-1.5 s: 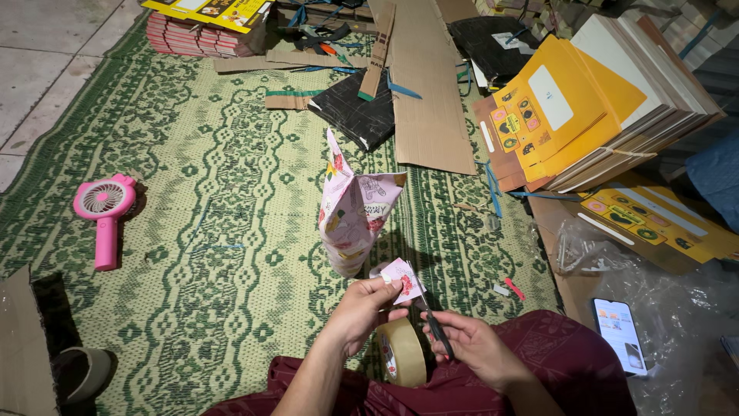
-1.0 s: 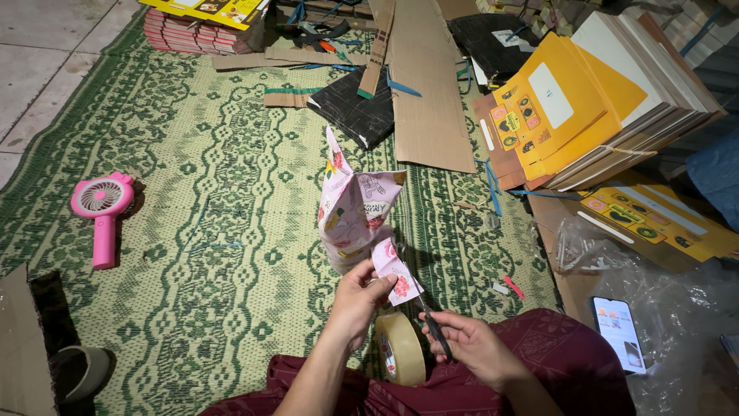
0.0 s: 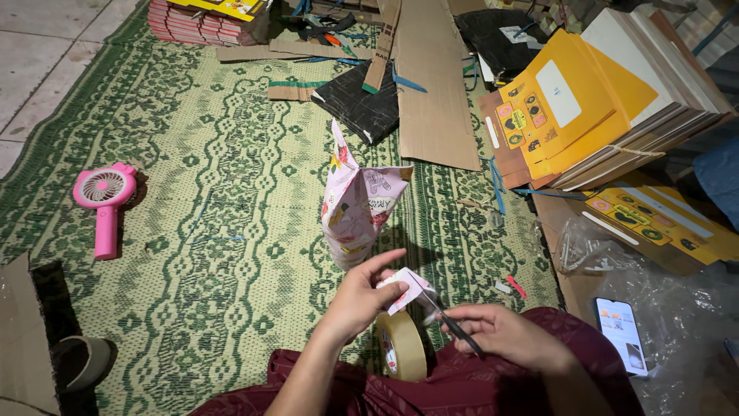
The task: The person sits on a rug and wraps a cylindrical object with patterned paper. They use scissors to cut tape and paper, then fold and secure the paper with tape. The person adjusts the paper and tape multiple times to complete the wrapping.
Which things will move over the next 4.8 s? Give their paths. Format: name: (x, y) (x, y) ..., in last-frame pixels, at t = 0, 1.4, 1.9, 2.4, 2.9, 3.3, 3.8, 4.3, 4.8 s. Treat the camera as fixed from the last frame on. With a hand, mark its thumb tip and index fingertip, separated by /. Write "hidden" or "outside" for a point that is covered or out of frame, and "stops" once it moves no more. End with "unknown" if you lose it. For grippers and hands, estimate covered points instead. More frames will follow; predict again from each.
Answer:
small piece of pink patterned paper: (402, 289) (414, 297) (413, 283) (412, 287) (419, 287) stops
left hand: (406, 288)/(405, 252) (410, 291)/(403, 278) (407, 285)/(399, 269) (406, 286)/(405, 274) (409, 288)/(410, 286) (410, 284)/(411, 284) (406, 281)/(413, 278) (405, 282)/(406, 275) (404, 280)/(405, 273)
right hand: (463, 341)/(440, 319) (431, 287)/(426, 272) (425, 287)/(423, 278) (422, 290)/(416, 281) stops

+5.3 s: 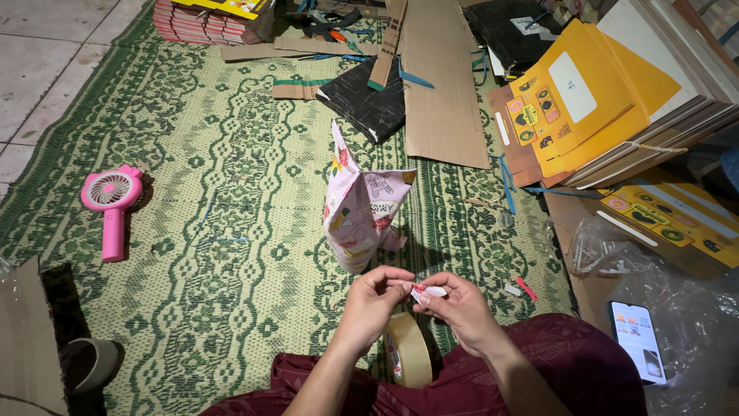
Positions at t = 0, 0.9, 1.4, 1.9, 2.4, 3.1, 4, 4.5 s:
black scissors with red-lined handles: hidden (434, 306) (434, 306) (434, 306) (440, 290) (433, 327) (429, 320) (437, 319)
small piece of pink patterned paper: (426, 292) (419, 288) (422, 290) (403, 277) (394, 275) (399, 282) stops
left hand: (406, 287)/(411, 278) (403, 283)/(406, 283) (420, 301)/(418, 280) (397, 281)/(397, 266) (385, 277)/(389, 271) (400, 287)/(390, 264) (405, 292)/(394, 266) (401, 280)/(401, 272)
right hand: (426, 297)/(422, 286) (462, 277)/(445, 278) (430, 299)/(428, 278) (465, 273)/(463, 265) (443, 311)/(452, 283) (439, 354)/(432, 327) (441, 347)/(430, 327) (446, 300)/(450, 280)

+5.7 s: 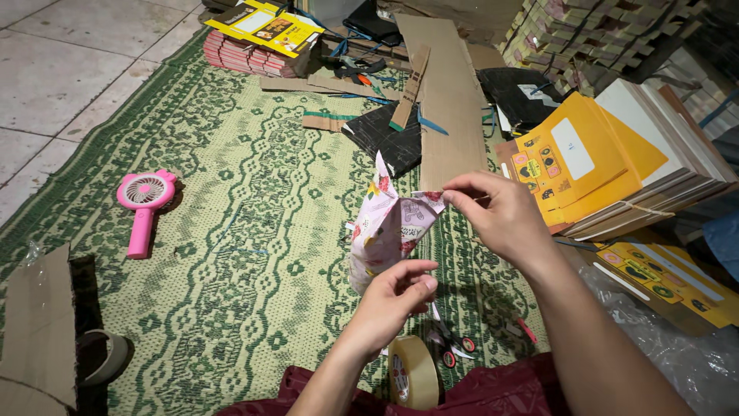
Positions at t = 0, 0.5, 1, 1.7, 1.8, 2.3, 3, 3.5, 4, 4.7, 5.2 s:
small piece of pink patterned paper: (436, 198) (427, 204) (428, 209) (427, 211) (428, 210) (426, 210) (436, 209) (434, 198) (438, 198) (435, 201) (428, 209)
cylinder wrapped in pink patterned paper: (381, 233) (381, 233) (385, 246) (385, 248) (386, 247) (386, 246) (380, 243) (390, 235) (392, 228) (392, 230) (389, 248)
left hand: (430, 283)/(435, 268) (430, 252)/(432, 242) (418, 220)/(415, 195) (409, 219)/(413, 201) (407, 215)/(414, 202) (406, 210)/(410, 206) (338, 240)/(331, 216) (376, 275)/(359, 228) (370, 275)/(353, 230) (368, 277)/(354, 234) (408, 211)/(411, 182)
right hand: (448, 195)/(447, 190) (439, 205)/(437, 195) (438, 211)/(439, 201) (442, 205)/(442, 202) (441, 208)/(440, 200) (440, 207)/(441, 205) (430, 216)/(435, 197) (434, 198)/(429, 194) (439, 204)/(432, 195) (439, 205)/(433, 193) (430, 208)/(426, 199)

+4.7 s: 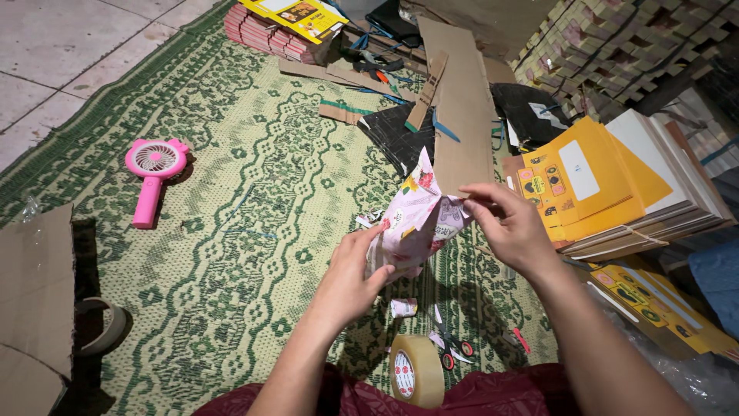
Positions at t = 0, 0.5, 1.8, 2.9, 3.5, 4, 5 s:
roll of clear packing tape: (416, 370) (416, 370) (416, 370) (404, 361) (395, 351) stops
cylinder wrapped in pink patterned paper: (412, 226) (409, 244) (406, 247) (398, 236) stops
left hand: (390, 270)/(379, 226) (441, 208)/(447, 179) (431, 205)/(436, 197) (406, 389)/(389, 317) (399, 369)/(379, 310) (405, 364)/(378, 308) (409, 365)/(385, 307)
right hand: (470, 206)/(464, 194) (461, 208)/(457, 198) (457, 217)/(459, 195) (416, 395)/(416, 329) (415, 368)/(410, 349) (414, 367)/(414, 348) (422, 362)/(419, 352)

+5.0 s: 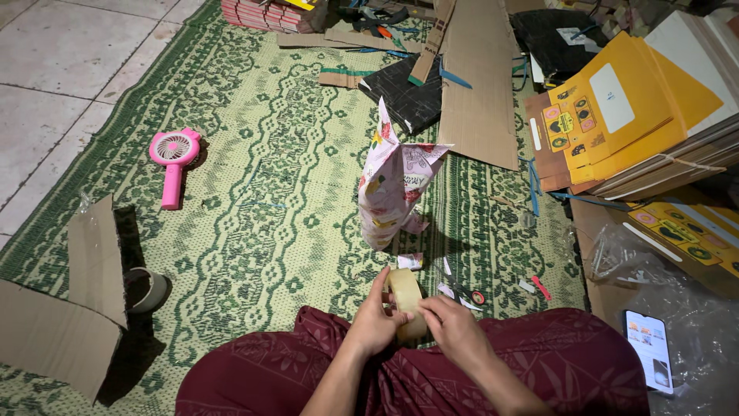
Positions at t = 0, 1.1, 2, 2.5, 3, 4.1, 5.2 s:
black scissors with red-lined handles: (462, 294) (462, 294) (460, 289) (485, 319) (466, 316) stops
roll of clear packing tape: (405, 303) (410, 304) (416, 325) (422, 331) stops
left hand: (411, 316)/(386, 264) (412, 317)/(412, 305) (416, 316)/(409, 308) (425, 311)/(422, 303) stops
right hand: (424, 312)/(422, 304) (425, 305)/(427, 303) (462, 299)/(465, 287) (513, 339)/(491, 316) (489, 332)/(470, 316) stops

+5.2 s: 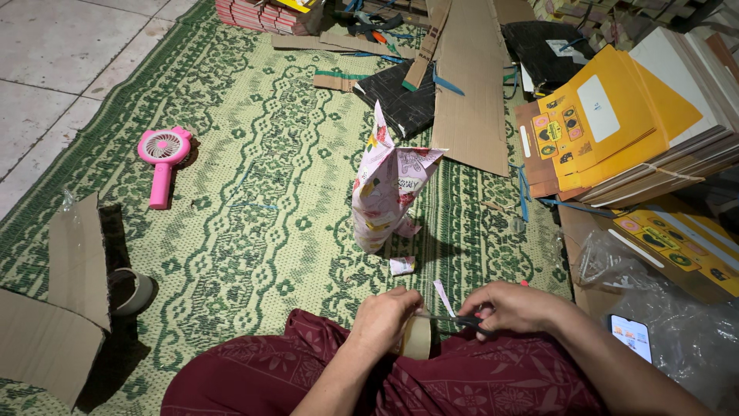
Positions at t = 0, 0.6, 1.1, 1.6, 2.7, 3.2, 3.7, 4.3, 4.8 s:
black scissors with red-lined handles: (461, 320) (450, 283) (451, 292) stops
short strip of clear tape: hidden (406, 290) (398, 283) (408, 284) (450, 238) (440, 161) stops
left hand: (416, 308)/(416, 308) (403, 291)/(403, 283) (399, 287)/(398, 278) (408, 289)/(407, 278) (420, 235)/(419, 221) (437, 155)/(445, 121) (432, 160)/(441, 132) (433, 151)/(435, 145) (432, 156)/(433, 144)
right hand: (479, 332)/(458, 319) (460, 304)/(470, 301) (455, 286)/(449, 281) (419, 284)/(416, 267) (461, 232)/(462, 227) (441, 168)/(448, 161) (437, 166)/(445, 160) stops

